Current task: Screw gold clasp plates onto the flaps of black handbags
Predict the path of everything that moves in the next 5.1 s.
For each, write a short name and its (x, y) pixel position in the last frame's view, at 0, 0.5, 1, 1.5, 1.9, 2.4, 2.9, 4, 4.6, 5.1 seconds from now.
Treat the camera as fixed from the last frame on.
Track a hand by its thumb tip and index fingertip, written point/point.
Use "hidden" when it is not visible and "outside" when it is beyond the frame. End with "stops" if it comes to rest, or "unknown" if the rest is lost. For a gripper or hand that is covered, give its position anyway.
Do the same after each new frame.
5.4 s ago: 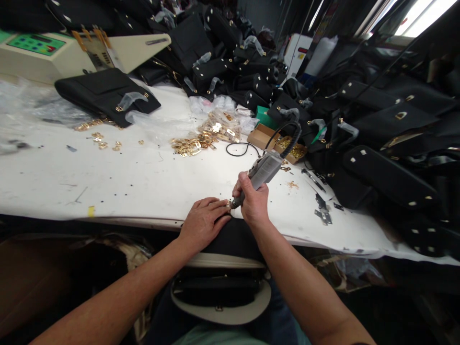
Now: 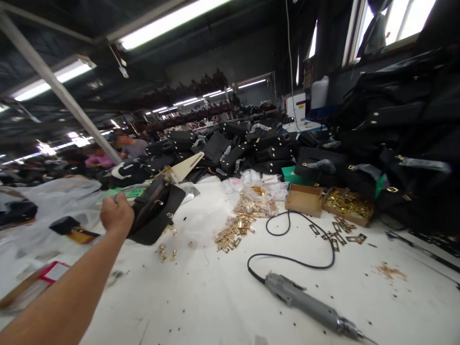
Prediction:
black handbag with cream trim: (154, 211) outside hidden hidden outside hidden hidden outside outside outside
left hand: (122, 194)/(123, 200) outside/(128, 343) unknown

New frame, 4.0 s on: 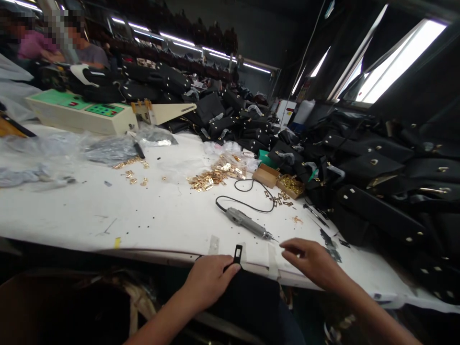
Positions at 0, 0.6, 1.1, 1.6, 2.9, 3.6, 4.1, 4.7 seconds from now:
black handbag with cream trim: (236, 307) (244, 279) (234, 294) (244, 314) (247, 321) (245, 317) stops
gold clasp plate: hidden hidden (222, 189) (261, 251) (257, 250) (257, 243) stops
left hand: (238, 265)/(230, 276) (235, 264)/(232, 264) (238, 257)/(235, 262) (252, 257)/(250, 264) (255, 257)/(255, 253) (254, 245)/(257, 241) stops
right hand: (285, 255)/(280, 252) (213, 188)/(208, 186) (225, 192)/(222, 192) (264, 244)/(257, 244) (259, 252)/(253, 241) (260, 242)/(253, 235) (261, 239)/(255, 234) (260, 245)/(254, 236)

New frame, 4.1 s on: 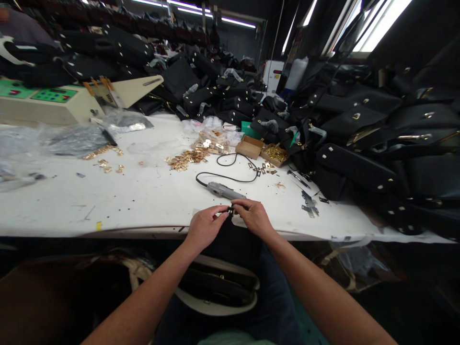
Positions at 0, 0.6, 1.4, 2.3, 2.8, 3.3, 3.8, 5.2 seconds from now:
right hand: (235, 206)/(230, 203) (233, 211)/(228, 204) (234, 209)/(229, 205) (234, 210)/(230, 210) (235, 212)/(231, 212) (235, 213)/(231, 214) (237, 215)/(231, 215) (235, 210)/(231, 210)

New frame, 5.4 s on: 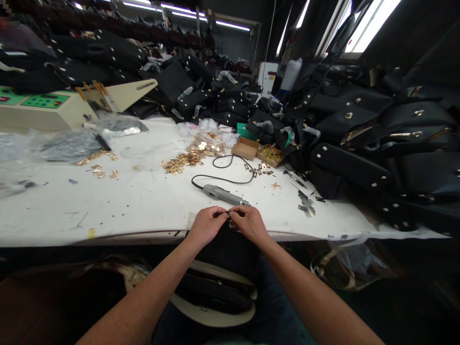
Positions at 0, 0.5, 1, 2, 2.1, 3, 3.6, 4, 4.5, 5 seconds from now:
black handbag with cream trim: (217, 275) (216, 274) (213, 275) (213, 271) (213, 271) (212, 273) (215, 261) (217, 252) (218, 247) (210, 270)
gold rectangular backing plate: hidden hidden hidden hidden hidden hidden hidden hidden (254, 170) (237, 197)
left hand: (227, 215)/(230, 217) (222, 226)/(227, 216) (219, 228)/(221, 228) (221, 226)/(222, 227) stops
right hand: (231, 213)/(227, 215) (232, 213)/(228, 214) (228, 215)/(224, 219) (226, 221)/(225, 221) (226, 221)/(225, 221) (227, 218)/(226, 219) (231, 219)/(229, 219) (260, 182)/(258, 179) (257, 172)/(256, 170) (237, 191)/(237, 192)

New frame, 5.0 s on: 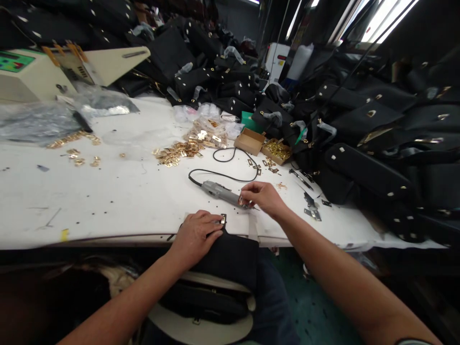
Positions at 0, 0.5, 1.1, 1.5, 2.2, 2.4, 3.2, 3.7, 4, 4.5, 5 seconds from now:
gray electric screwdriver: (226, 195) (226, 195) (226, 195) (226, 195) (226, 195) (226, 195) (225, 192) (310, 167) (305, 160) (300, 160) (276, 176)
black handbag with cream trim: (208, 285) (208, 288) (208, 288) (206, 286) (207, 285) (206, 287) (218, 261) (222, 256) (224, 255) (225, 256) (209, 288)
gold rectangular backing plate: (241, 199) (223, 220) (224, 223) (224, 221) (224, 220) (224, 221) (226, 219) (225, 217) (226, 217) (225, 217) (225, 221)
right hand: (241, 193)/(241, 193) (223, 215)/(223, 216) (226, 214)/(222, 216) (228, 214)/(224, 217) (228, 218)/(225, 225) (228, 218)/(224, 224) (228, 199)/(229, 191) (300, 160)/(302, 166) (295, 154)/(296, 159) (291, 153)/(292, 158) (269, 165)/(266, 173)

